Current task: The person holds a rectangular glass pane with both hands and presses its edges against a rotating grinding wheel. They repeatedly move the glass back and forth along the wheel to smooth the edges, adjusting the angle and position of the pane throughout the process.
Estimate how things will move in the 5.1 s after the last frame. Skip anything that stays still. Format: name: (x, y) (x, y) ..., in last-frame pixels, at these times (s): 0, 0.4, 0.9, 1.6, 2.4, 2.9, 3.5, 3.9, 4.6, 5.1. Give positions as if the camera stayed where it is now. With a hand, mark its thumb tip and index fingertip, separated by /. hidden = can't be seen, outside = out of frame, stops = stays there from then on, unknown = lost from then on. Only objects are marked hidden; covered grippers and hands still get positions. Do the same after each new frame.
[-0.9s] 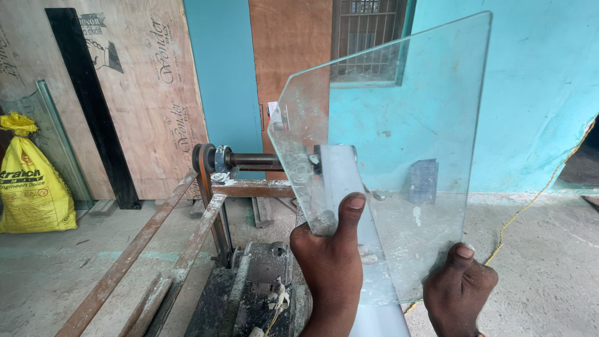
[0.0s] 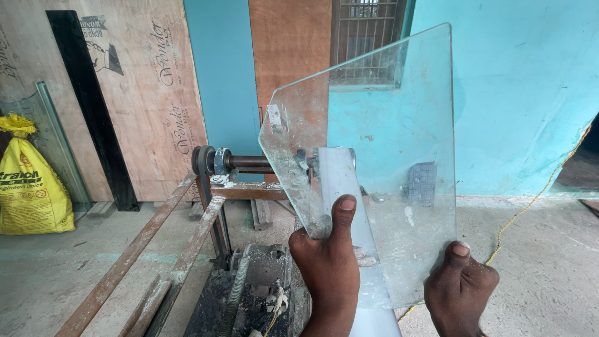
clear glass pane with cut corner: (367, 168) (352, 172) (281, 211) (275, 229) (276, 226) (278, 225) (281, 224) (285, 224) stops
left hand: (347, 198)/(336, 198) (335, 201)/(333, 207) (257, 230)/(266, 251) (243, 244)/(262, 247) (249, 241)/(273, 243) (252, 242)/(274, 240) (257, 244)/(278, 239) (262, 244)/(280, 238) (259, 243)/(278, 241) (259, 243)/(277, 244)
right hand: (457, 242)/(441, 281) (451, 234)/(437, 270) (390, 227)/(401, 244) (365, 231)/(386, 230) (372, 227)/(395, 236) (379, 229)/(395, 226) (387, 228)/(402, 237) (391, 227)/(411, 246) (389, 228)/(404, 235) (389, 228)/(403, 235)

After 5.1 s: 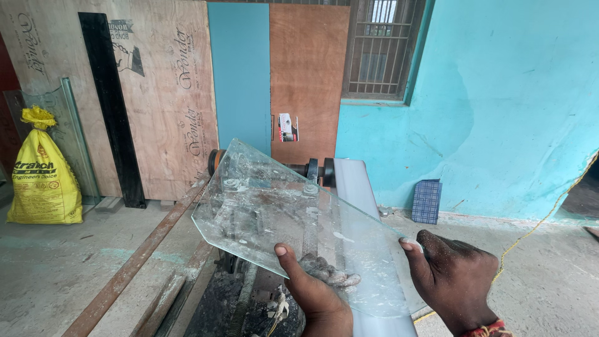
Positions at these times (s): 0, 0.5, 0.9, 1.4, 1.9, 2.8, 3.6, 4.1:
right hand: (406, 239)/(419, 247) (406, 239)/(420, 247) (403, 237)/(420, 249) (408, 239)/(421, 246) (404, 236)/(423, 252) (401, 234)/(416, 233) (404, 236)/(418, 229) (403, 239)/(415, 235)

